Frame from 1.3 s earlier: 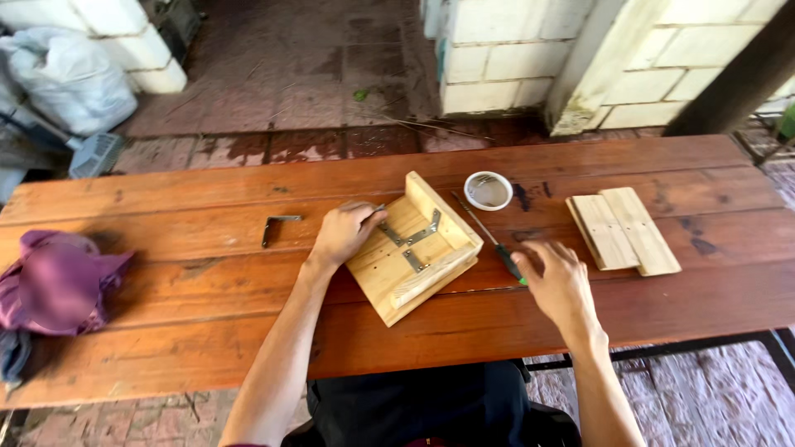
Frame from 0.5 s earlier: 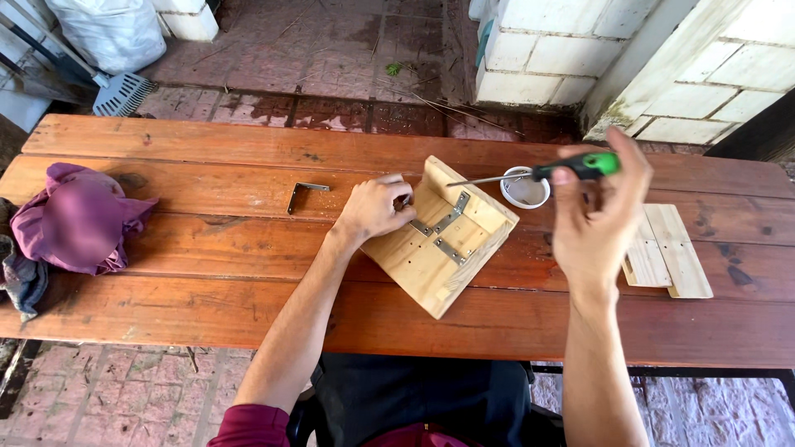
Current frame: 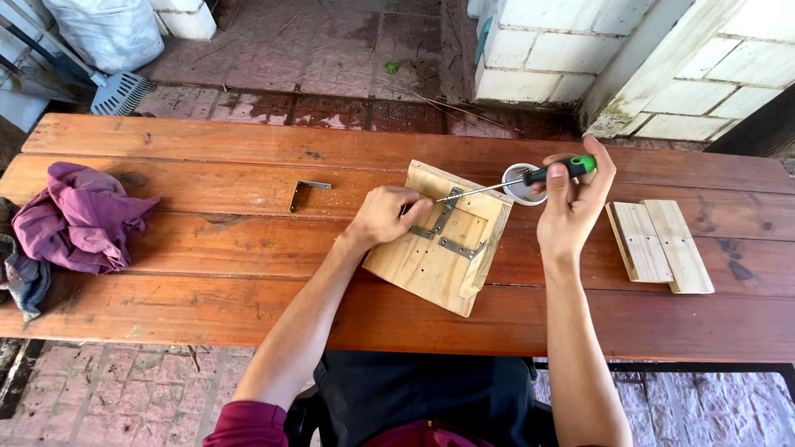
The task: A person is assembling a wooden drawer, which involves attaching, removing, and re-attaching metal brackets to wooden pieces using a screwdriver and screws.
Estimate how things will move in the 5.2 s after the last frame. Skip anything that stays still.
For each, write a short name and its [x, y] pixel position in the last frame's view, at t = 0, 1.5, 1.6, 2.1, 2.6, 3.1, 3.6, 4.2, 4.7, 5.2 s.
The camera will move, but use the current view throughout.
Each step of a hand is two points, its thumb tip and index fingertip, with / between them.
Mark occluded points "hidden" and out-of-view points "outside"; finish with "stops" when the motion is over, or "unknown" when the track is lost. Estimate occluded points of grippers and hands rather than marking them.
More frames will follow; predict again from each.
green and black screwdriver: [522, 181] [450, 179] [437, 182] [421, 169] [402, 160] [450, 169] [431, 174] [421, 172] [425, 170] [429, 185]
partly assembled wooden drawer: [441, 240] [428, 220] stops
metal L-bracket: [417, 231] [404, 221] [405, 221] [404, 220] [403, 219] [414, 218] [409, 217] hidden hidden hidden
small metal screw: [430, 235] [430, 235] [430, 235] hidden hidden hidden [422, 220] hidden hidden hidden
left hand: [431, 201]/[411, 214] [411, 196]/[396, 209] [411, 196]/[397, 209] [409, 195]/[396, 210] [406, 196]/[397, 212] [420, 202]/[427, 200] [418, 218]/[419, 212] stops
right hand: [562, 164]/[590, 140] [441, 169]/[452, 131] [425, 174]/[428, 139] [421, 126]/[422, 163] [400, 117]/[390, 149] [480, 123]/[455, 131] [447, 115]/[426, 140] [430, 126]/[412, 153] [442, 110]/[427, 116] [441, 128]/[445, 133]

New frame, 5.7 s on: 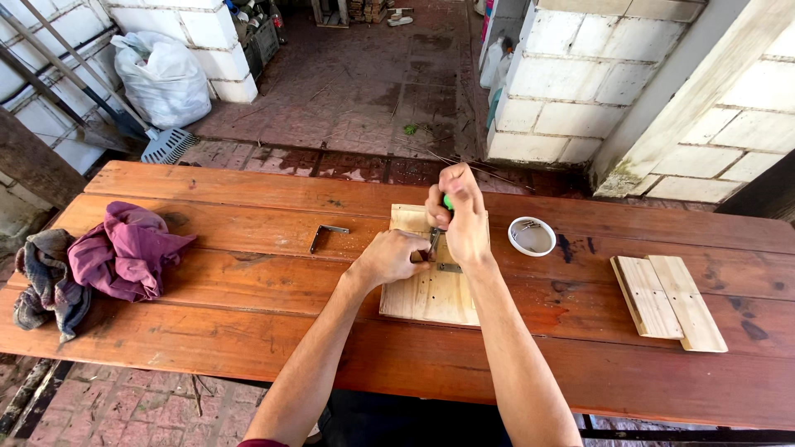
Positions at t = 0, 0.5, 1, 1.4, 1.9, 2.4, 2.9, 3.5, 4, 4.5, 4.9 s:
green and black screwdriver: [443, 217] [448, 212] [444, 216] [448, 222] [457, 239] [537, 304] [509, 280] [522, 295] stops
left hand: [429, 266]/[426, 257] [426, 268]/[427, 258] [427, 266]/[427, 256] [431, 265]/[427, 255] [432, 267]/[426, 260] [422, 266]/[423, 264] [429, 264]/[423, 258] [425, 263]/[415, 257] [426, 276]/[415, 239] [417, 270]/[420, 239] [420, 266]/[422, 245]
right hand: [451, 179]/[443, 189] [461, 170]/[446, 186] [462, 173]/[439, 189] [475, 177]/[441, 216] [476, 257]/[464, 233] [536, 327]/[549, 330] [496, 279]/[506, 275] [435, 264]/[440, 263] [427, 267]/[427, 261] [441, 257]/[432, 247] [568, 255]/[558, 249]

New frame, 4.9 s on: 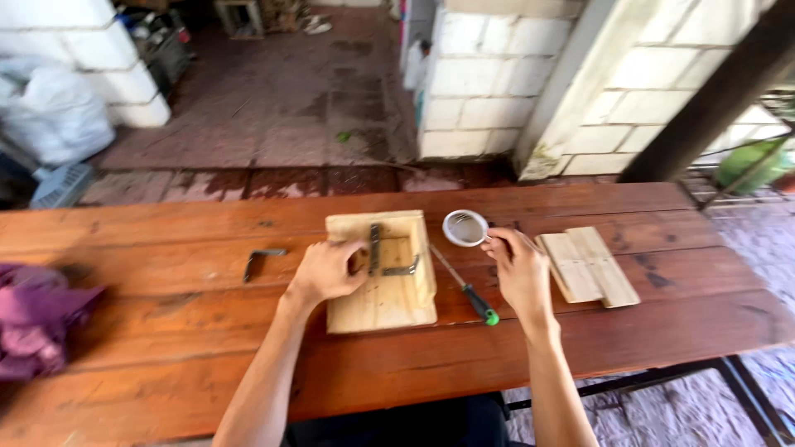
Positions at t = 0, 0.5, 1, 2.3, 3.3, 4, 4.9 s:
green and black screwdriver: [463, 284] [463, 284] [463, 284] [380, 234] [371, 231] [369, 229] [352, 229]
left hand: [365, 273]/[364, 252] [365, 271]/[363, 257] [354, 276]/[346, 267] [353, 255]/[336, 269] stops
right hand: [498, 239]/[489, 236] [467, 224]/[461, 220] [472, 243]/[472, 241] [379, 237]/[387, 216] [367, 227]/[371, 206] [369, 229]/[372, 207] [356, 175]/[358, 179]

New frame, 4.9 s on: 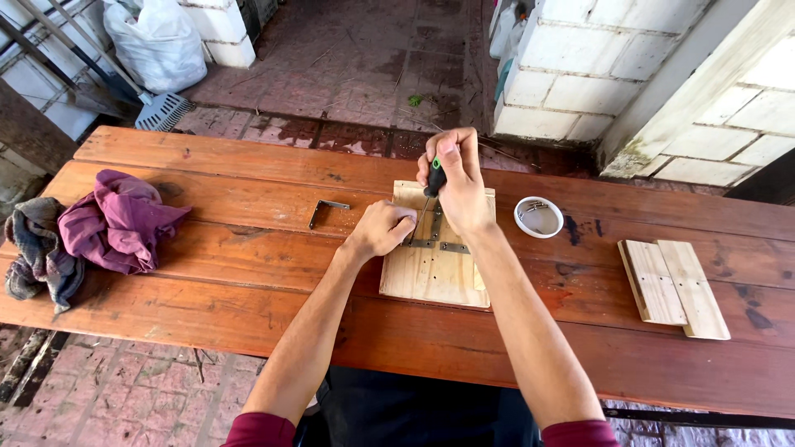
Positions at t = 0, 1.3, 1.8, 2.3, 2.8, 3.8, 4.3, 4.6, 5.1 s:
left hand: [416, 221]/[397, 231] [429, 245]/[415, 238] [428, 243]/[416, 238] [429, 242]/[418, 236] [427, 243]/[416, 236] [425, 243]/[409, 235] [428, 243]/[413, 237] stops
right hand: [443, 139]/[442, 145] [431, 138]/[424, 144] [427, 150]/[416, 152] [428, 155]/[419, 159] [424, 157]/[420, 159] [422, 162]/[419, 165] [428, 160]/[412, 167] [433, 163]/[426, 162] [449, 160]/[433, 164]

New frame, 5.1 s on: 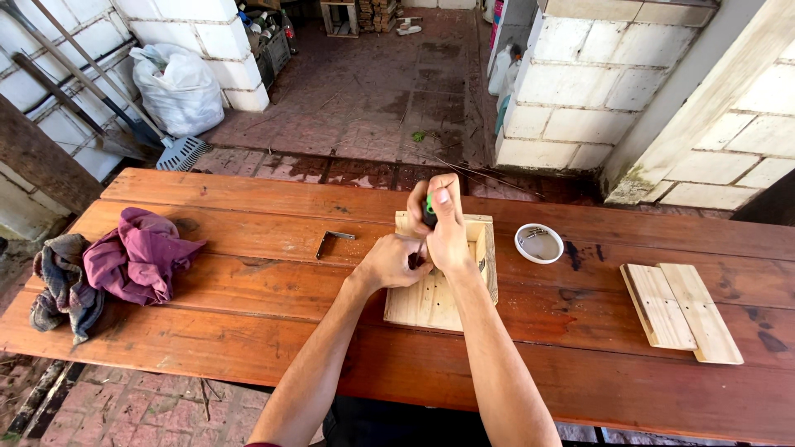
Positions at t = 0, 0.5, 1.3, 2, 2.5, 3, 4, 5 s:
green and black screwdriver: [426, 226] [421, 229] [422, 232] [427, 228] [422, 230] [415, 234] [555, 290] [520, 290]
left hand: [431, 268]/[421, 262] [430, 269]/[420, 263] [430, 268]/[421, 263] [427, 268]/[414, 263] [430, 269]/[412, 265] [429, 269]/[411, 266] [429, 269]/[417, 266] [420, 241]/[413, 247]
right hand: [445, 188]/[430, 192] [439, 189]/[421, 195] [438, 195]/[426, 198] [456, 198]/[430, 198] [436, 207]/[425, 202] [423, 202]/[419, 200] [545, 309]/[562, 305] [409, 278]/[410, 268]

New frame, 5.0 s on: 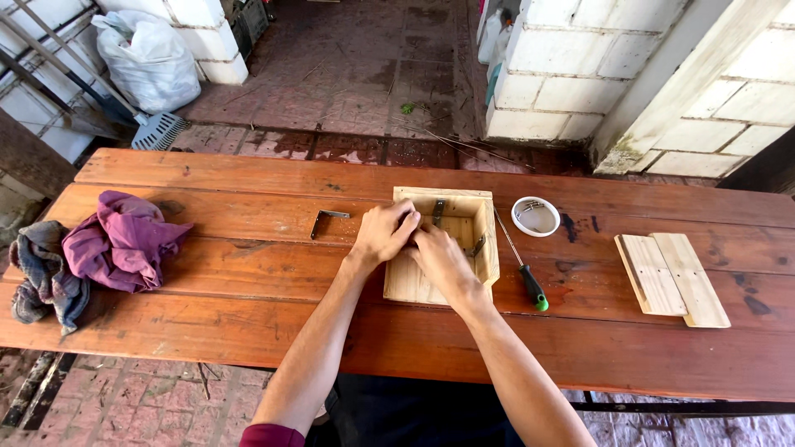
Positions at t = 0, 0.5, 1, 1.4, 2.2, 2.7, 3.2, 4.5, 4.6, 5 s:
metal L-bracket: hidden hidden hidden hidden [414, 249] [418, 249] [417, 249] [392, 242] [368, 235] [339, 215]
small metal screw: hidden hidden hidden hidden [492, 253] [553, 203] [539, 208] hidden hidden hidden
left hand: [419, 216]/[412, 223] [416, 214]/[408, 224] [415, 215]/[410, 222] [413, 215]/[411, 221] [415, 217]/[421, 228] [417, 218]/[425, 231] [417, 216]/[423, 230] [391, 235]/[391, 229] [371, 229]/[370, 220] [315, 232]/[328, 224]
right hand: [408, 254]/[408, 244] [409, 249]/[409, 237] [405, 250]/[407, 240] [411, 250]/[412, 240] [497, 260]/[493, 250] [552, 206]/[555, 194] [540, 211]/[544, 203] [495, 231]/[486, 226] stops

